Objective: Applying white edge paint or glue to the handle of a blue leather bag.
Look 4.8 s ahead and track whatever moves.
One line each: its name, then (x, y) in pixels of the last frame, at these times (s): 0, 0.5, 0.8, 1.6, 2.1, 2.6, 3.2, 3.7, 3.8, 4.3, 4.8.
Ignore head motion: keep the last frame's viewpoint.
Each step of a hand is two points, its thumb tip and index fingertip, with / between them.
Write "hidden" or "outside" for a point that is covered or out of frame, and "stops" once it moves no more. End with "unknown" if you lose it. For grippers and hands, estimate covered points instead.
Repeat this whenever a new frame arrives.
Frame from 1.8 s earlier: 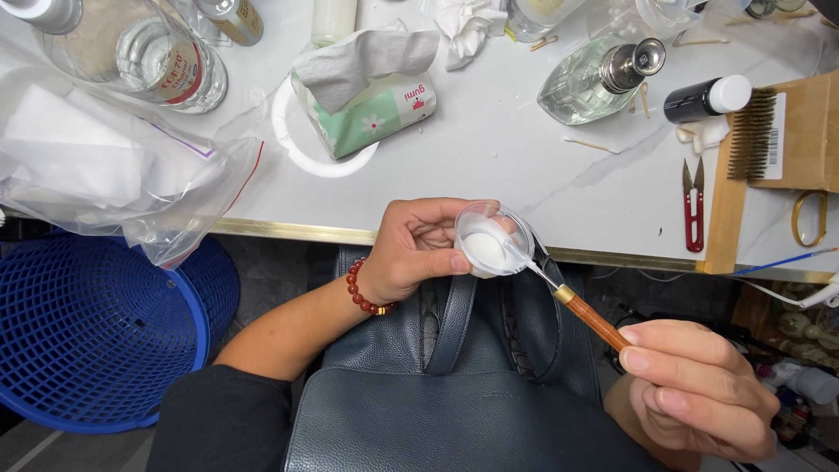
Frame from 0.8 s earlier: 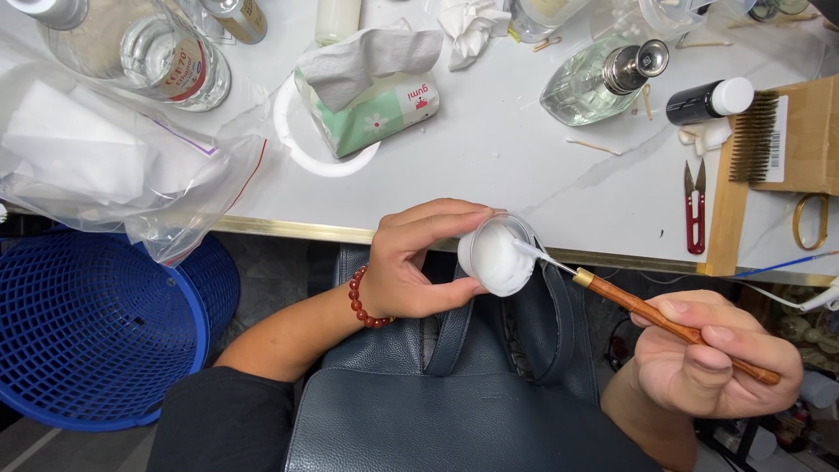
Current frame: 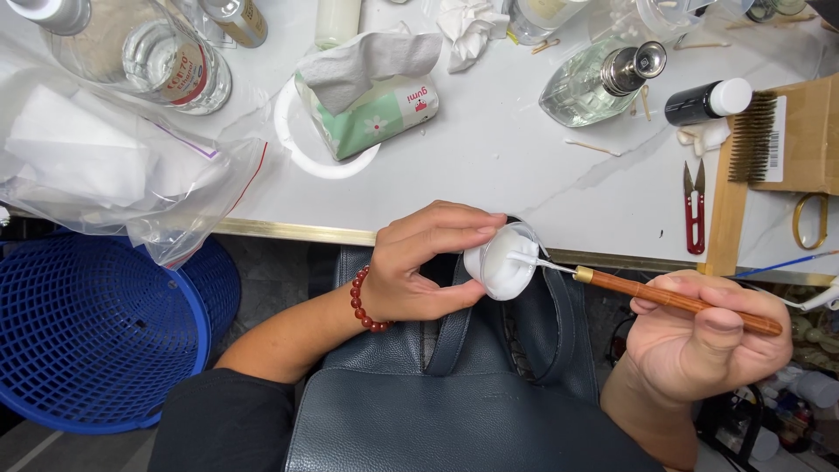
small clear plastic cup of white paint: (502, 260) (499, 257) (497, 257) (501, 257) (519, 276) (510, 276) (503, 254) (509, 254) (514, 257) (509, 262) (505, 251)
wooden-handled metal applicator tool: (645, 292) (639, 323) (619, 334) (598, 368) (627, 365) (637, 334) (622, 347) (606, 363) (616, 360) (633, 328) (618, 345)
left hand: (490, 282)/(490, 233) (485, 276)/(491, 226) (482, 267)/(489, 236) (509, 272)/(497, 250) (511, 286)/(522, 267) (491, 287)/(505, 249) (491, 265)/(500, 232) (501, 264)/(512, 240) (505, 267)/(521, 245) (491, 274)/(505, 241) (494, 262)/(500, 235)
right hand: (719, 309)/(699, 304) (703, 359)/(712, 337) (673, 381)/(682, 351) (621, 405)/(639, 389) (650, 401)/(674, 383) (675, 368)/(687, 342) (660, 380)/(669, 355) (637, 398)/(654, 380) (648, 391)/(665, 377) (680, 348)/(693, 339) (655, 374)/(666, 354)

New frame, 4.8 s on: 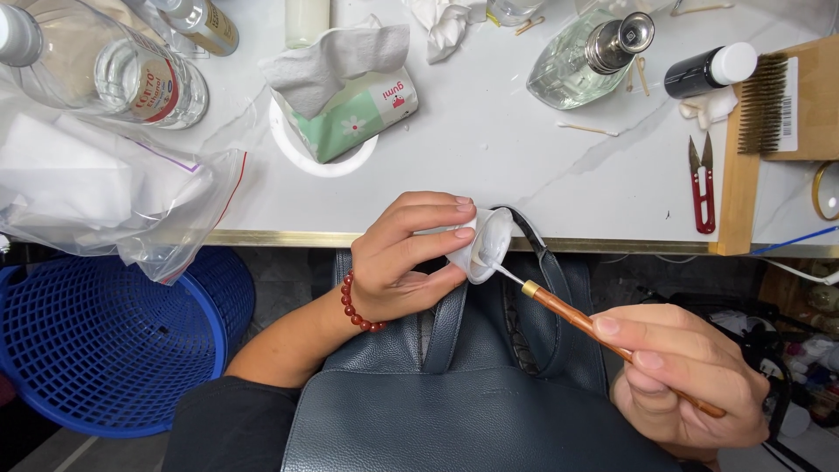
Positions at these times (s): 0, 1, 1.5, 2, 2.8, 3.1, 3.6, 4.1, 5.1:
small clear plastic cup of white paint: (482, 244) (484, 254) (482, 248) (491, 251) (485, 270) (481, 262) (481, 256) (493, 256) (475, 264)
wooden-handled metal applicator tool: (603, 334) (619, 312) (607, 335) (613, 345) (635, 307) (625, 318) (612, 337) (619, 344) (632, 312)
left hand: (475, 254)/(472, 228) (472, 273)/(469, 228) (474, 267)/(468, 225) (484, 265)/(491, 235) (468, 289)/(478, 241) (467, 278)/(472, 233) (469, 270)/(469, 232) (484, 268)/(496, 240) (462, 286)/(469, 235)
right hand: (641, 363)/(653, 340) (681, 335)/(685, 320) (656, 360)/(659, 335) (662, 387)/(679, 356) (699, 326)/(710, 309) (691, 336)/(698, 323) (673, 364)/(674, 341) (678, 393)/(688, 359) (700, 325)/(703, 310)

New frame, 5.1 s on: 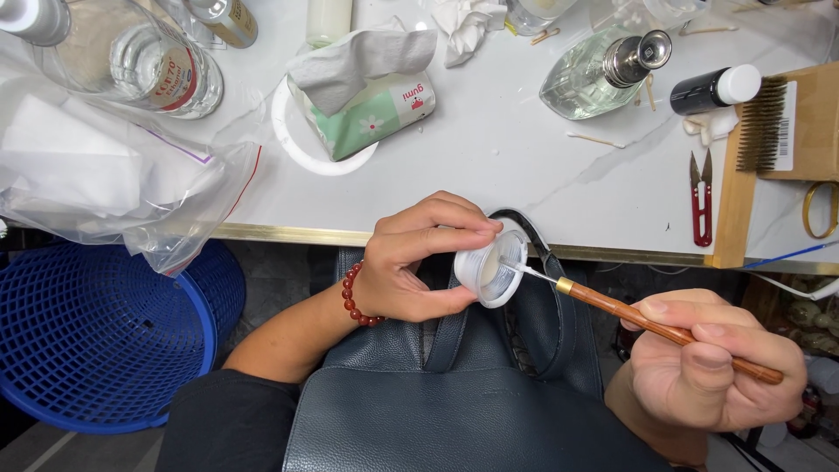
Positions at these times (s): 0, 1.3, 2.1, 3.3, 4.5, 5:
small clear plastic cup of white paint: (492, 266) (485, 262) (475, 276) (472, 274) (486, 286) (486, 289)
wooden-handled metal applicator tool: (642, 320) (625, 335) (620, 340) (624, 320) (648, 304) (645, 302)
left hand: (476, 288)/(489, 237) (498, 278)/(471, 255) (467, 289)/(449, 285) (482, 274)/(449, 286) (473, 312)/(487, 247) (459, 312)/(500, 251)
right hand: (711, 334)/(713, 320) (691, 361)/(692, 338) (688, 381)/(691, 350) (711, 342)/(704, 324) (717, 320)/(712, 306) (714, 318)/(711, 303)

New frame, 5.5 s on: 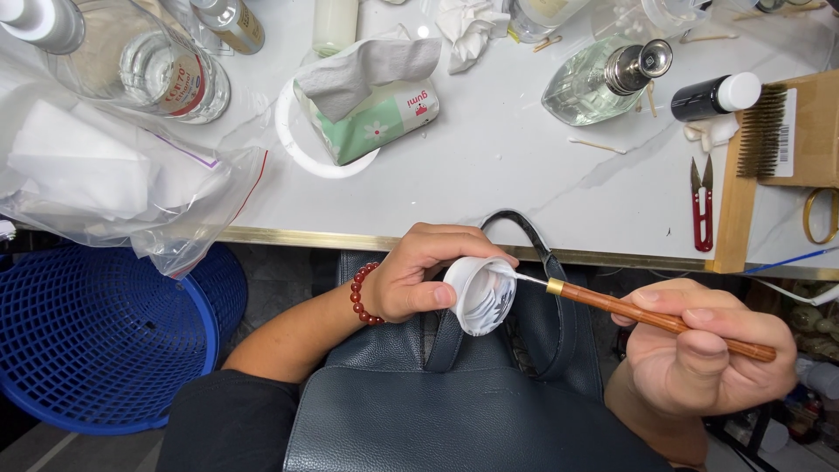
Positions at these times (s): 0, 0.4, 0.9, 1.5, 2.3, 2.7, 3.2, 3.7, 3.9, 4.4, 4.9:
wooden-handled metal applicator tool: (633, 312) (640, 333) (643, 335) (629, 373) (626, 344) (627, 359) (615, 371) (612, 387) (610, 392) (604, 374) (628, 358)
left hand: (450, 296)/(504, 261) (453, 299)/(503, 247) (461, 300)/(505, 284) (472, 293)/(511, 267) (457, 305)/(497, 245) (466, 317)/(479, 245) (480, 298)/(471, 279) (477, 307)/(461, 306) (487, 303)/(456, 314) (485, 302)/(449, 314) (482, 298)/(440, 314)
right hand: (704, 328)/(707, 304) (703, 368)/(701, 334) (707, 363)/(713, 331) (662, 368)/(699, 376) (672, 382)/(684, 352) (676, 389)/(691, 362) (658, 385)/(680, 374) (649, 402)/(670, 388) (640, 404)/(662, 396) (642, 373)/(668, 373) (713, 406)/(714, 364)

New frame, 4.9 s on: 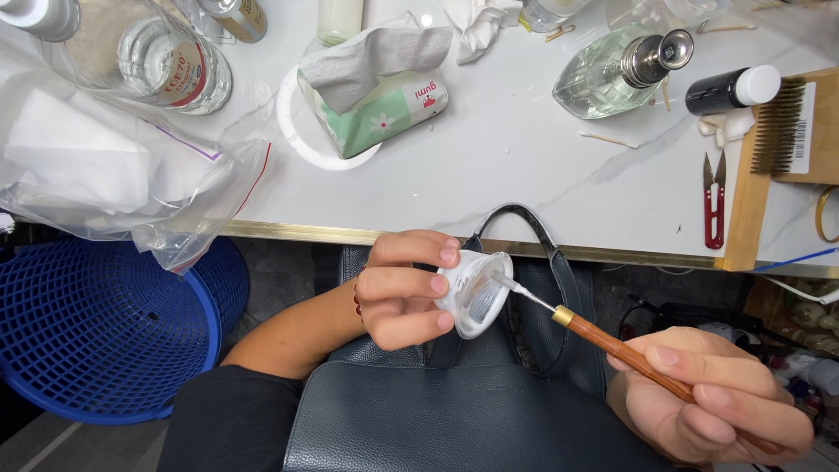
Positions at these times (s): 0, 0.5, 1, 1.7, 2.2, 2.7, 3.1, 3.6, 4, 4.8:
small clear plastic cup of white paint: (475, 292) (475, 271) (492, 241) (495, 237) (489, 229) (492, 230) (503, 243) (503, 246) (498, 246) (499, 236)
wooden-handled metal applicator tool: (634, 359) (644, 342) (644, 298) (617, 267) (661, 282) (659, 273) (657, 272) (651, 273) (665, 306) (638, 318)
left hand: (488, 296)/(446, 313) (501, 282)/(440, 274) (484, 281)/(459, 201) (473, 270)/(480, 192) (467, 254)/(475, 186) (471, 249)/(481, 187) (488, 274)/(490, 203) (487, 279)/(488, 207) (484, 286)/(477, 207) (502, 273)/(472, 218)
right hand: (720, 410)/(722, 368) (735, 394)/(741, 354) (719, 328)/(725, 310) (701, 276)/(681, 275) (749, 309)/(731, 292) (766, 271)/(726, 282) (752, 277)/(714, 283) (747, 280)/(709, 283) (741, 332)/(748, 314) (693, 363)/(718, 333)

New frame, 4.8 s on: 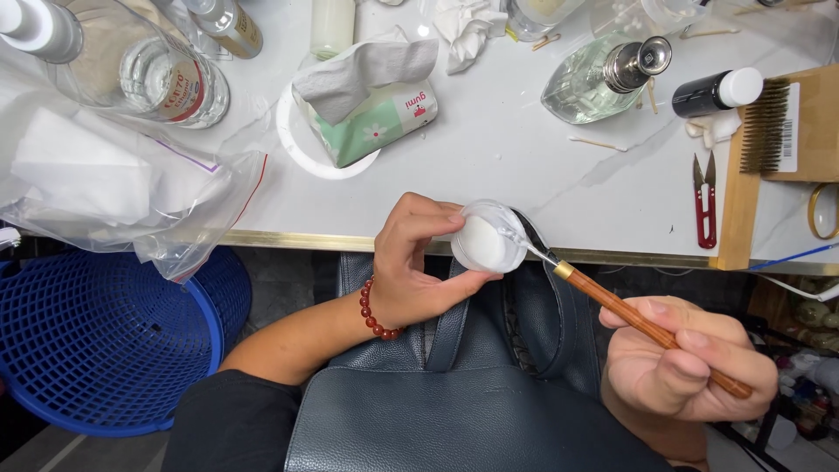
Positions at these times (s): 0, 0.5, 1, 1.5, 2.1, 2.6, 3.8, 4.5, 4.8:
small clear plastic cup of white paint: (489, 237) (478, 249) (474, 253) (471, 261) (469, 261) (473, 262) (452, 164) stops
wooden-handled metal applicator tool: (629, 315) (628, 296) (609, 313) (607, 336) (601, 333) (604, 347) (599, 189) (642, 238) (676, 288)
blue leather bag: (456, 382) (456, 382) (456, 382) (456, 382) (456, 382) (456, 382) (456, 382) (474, 383) (479, 386)
left hand: (494, 274)/(460, 220) (488, 259)/(467, 232) (482, 255)/(462, 246) (478, 260)/(461, 267) (475, 258)/(457, 270) (473, 265)/(464, 274) (447, 195)/(428, 116) (473, 291)/(484, 295) (472, 304)/(478, 315)
right hand: (683, 358)/(709, 328) (683, 318)/(698, 298) (676, 330)/(673, 314) (681, 365)/(678, 333) (667, 364)/(662, 333) (669, 377)/(669, 344) (667, 185)/(646, 187) (730, 241)/(700, 250) (757, 299)/(731, 300)

